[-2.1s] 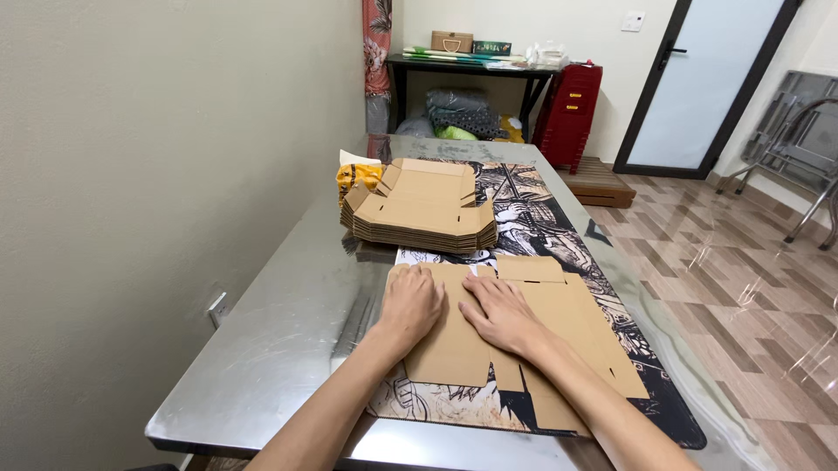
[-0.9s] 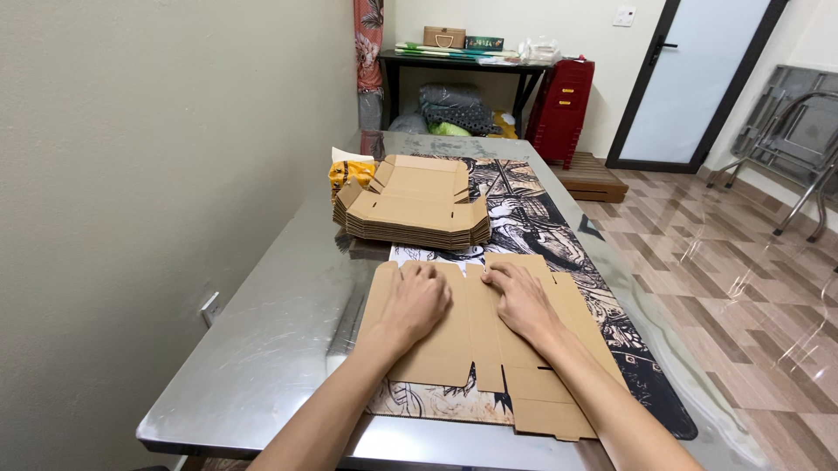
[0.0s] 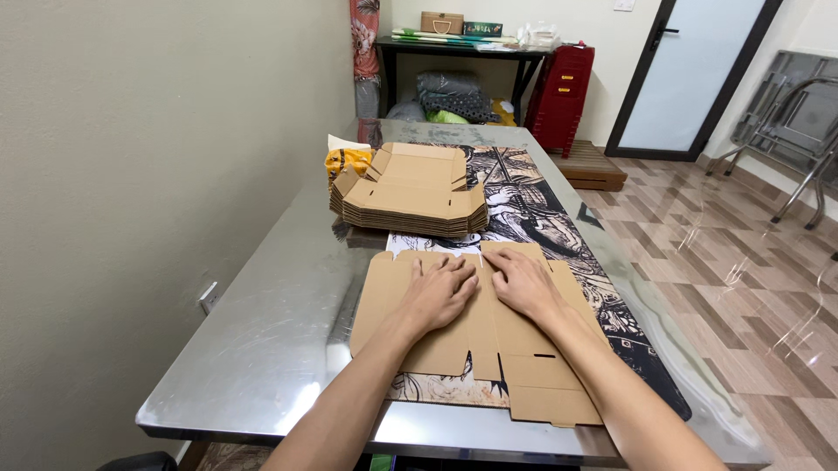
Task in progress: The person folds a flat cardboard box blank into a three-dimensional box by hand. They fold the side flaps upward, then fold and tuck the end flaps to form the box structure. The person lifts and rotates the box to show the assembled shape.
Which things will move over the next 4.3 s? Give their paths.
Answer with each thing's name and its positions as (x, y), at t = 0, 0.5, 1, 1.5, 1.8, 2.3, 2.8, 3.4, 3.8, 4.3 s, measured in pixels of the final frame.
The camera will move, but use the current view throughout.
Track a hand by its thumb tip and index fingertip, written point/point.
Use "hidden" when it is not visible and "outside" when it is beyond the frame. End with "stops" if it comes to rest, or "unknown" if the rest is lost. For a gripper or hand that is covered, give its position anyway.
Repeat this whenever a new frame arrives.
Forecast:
flat brown cardboard box blank: (484, 315) (484, 315) (483, 315) (484, 315) (485, 315) (485, 315) (483, 315) (483, 315) (459, 309) (449, 308)
left hand: (477, 279)/(478, 267) (476, 279)/(480, 268) (476, 279)/(480, 267) (477, 281)/(480, 267) (476, 281)/(479, 267) (476, 282)/(479, 266) (476, 281)/(478, 266) (478, 283)/(478, 267) (470, 282)/(452, 266) (471, 286)/(466, 269)
right hand: (500, 273)/(483, 256) (508, 266)/(496, 252) (509, 264)/(498, 253) (515, 264)/(509, 258) (517, 263)/(510, 256) (527, 265)/(520, 258) (539, 263)/(526, 255) (559, 270)/(534, 257) (558, 271)/(535, 264) (551, 275)/(524, 268)

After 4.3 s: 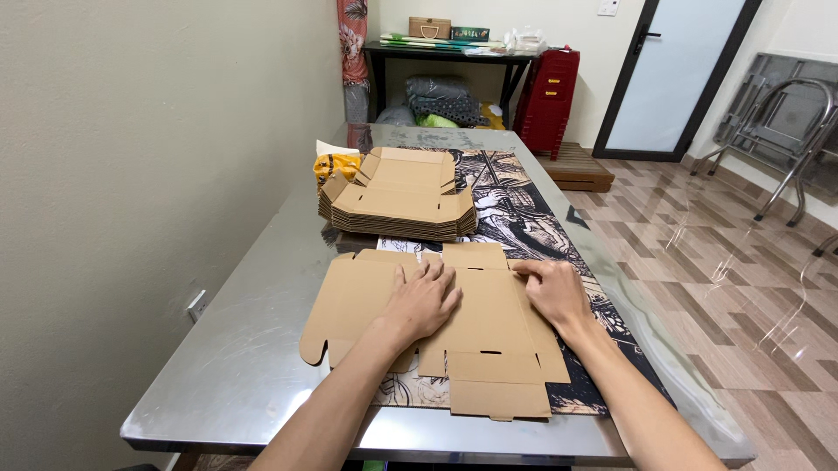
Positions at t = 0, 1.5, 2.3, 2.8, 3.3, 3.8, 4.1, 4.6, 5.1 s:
right hand: (539, 276)/(513, 270) (520, 276)/(496, 272) (519, 274)/(500, 272) (527, 276)/(507, 271) (527, 275)/(507, 275) stops

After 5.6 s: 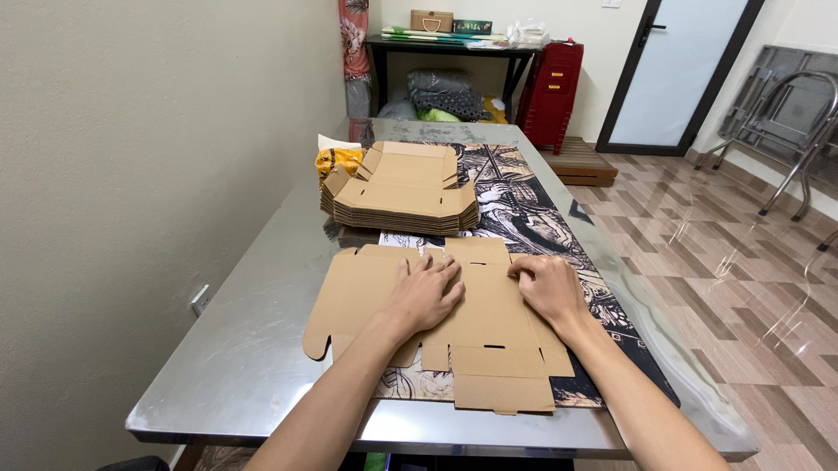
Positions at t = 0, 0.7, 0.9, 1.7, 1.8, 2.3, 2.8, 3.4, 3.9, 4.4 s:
right hand: (528, 270)/(511, 273) (526, 271)/(511, 275) (527, 271)/(511, 276) (522, 270)/(507, 273) (523, 270)/(508, 272) (521, 270)/(509, 274) (523, 269)/(509, 274) (511, 275)/(508, 265) (505, 277)/(509, 258) (509, 284)/(511, 266)

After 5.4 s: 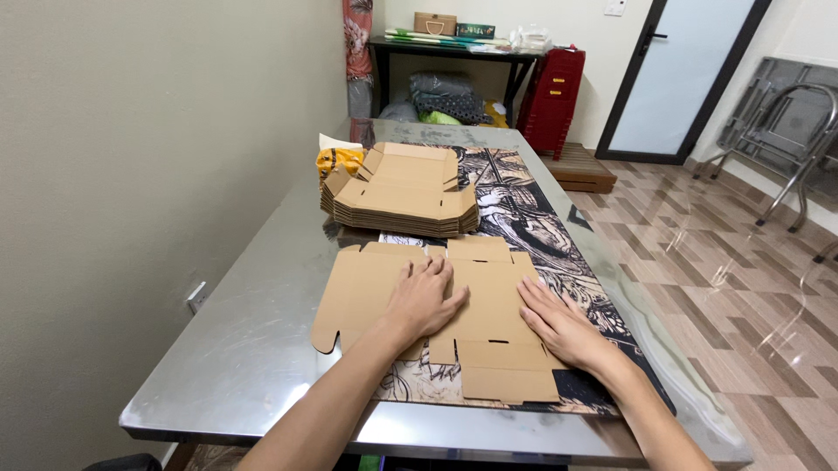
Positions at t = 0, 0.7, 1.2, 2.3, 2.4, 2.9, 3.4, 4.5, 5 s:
flat brown cardboard box blank: (446, 301) (444, 303) (438, 304) (461, 298) stops
left hand: (467, 288)/(451, 266) (422, 345)/(426, 317) (412, 344)/(416, 317) (403, 327)/(382, 315) (404, 328)/(382, 314) (403, 327)/(387, 309) (403, 327)/(389, 305) stops
right hand: (525, 313)/(517, 283) (532, 328)/(520, 292) (529, 342)/(518, 292) (554, 332)/(545, 290) (554, 333)/(546, 290) (550, 355)/(544, 291) (551, 359)/(542, 290) (516, 359)/(523, 290) (487, 340)/(499, 299)

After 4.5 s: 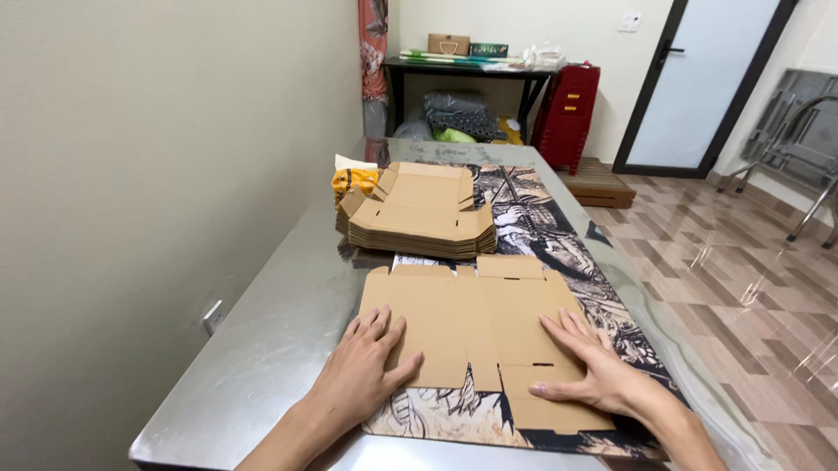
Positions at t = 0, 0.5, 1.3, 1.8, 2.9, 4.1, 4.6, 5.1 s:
right hand: (537, 393)/(542, 319) (506, 373)/(517, 328) (517, 365)/(510, 331) stops

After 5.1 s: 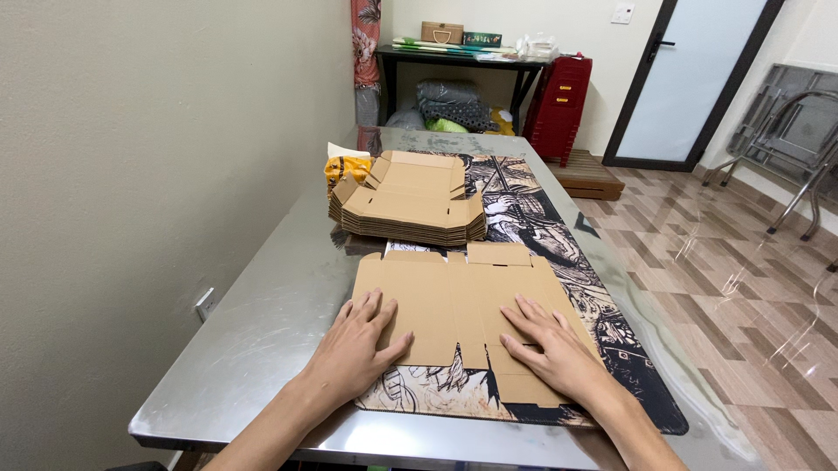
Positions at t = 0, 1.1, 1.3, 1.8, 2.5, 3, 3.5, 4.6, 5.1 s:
flat brown cardboard box blank: (469, 310) (478, 277) (483, 250) (491, 256) (498, 193) (470, 215) (463, 200) stops
left hand: (411, 337)/(396, 307) (337, 257)/(356, 254) (312, 233)/(339, 229) (300, 226)/(316, 223) (370, 259)/(344, 204) (412, 309)/(418, 315) (393, 293)/(393, 309) (406, 304)/(404, 305) (402, 302)/(398, 302)
right hand: (505, 341)/(501, 309) (621, 297)/(599, 257) (639, 284)/(630, 237) (651, 288)/(627, 240) (599, 268)/(595, 289) (529, 305)/(525, 298) (532, 304)/(529, 303) (526, 306)/(541, 304) (535, 301)/(526, 307)

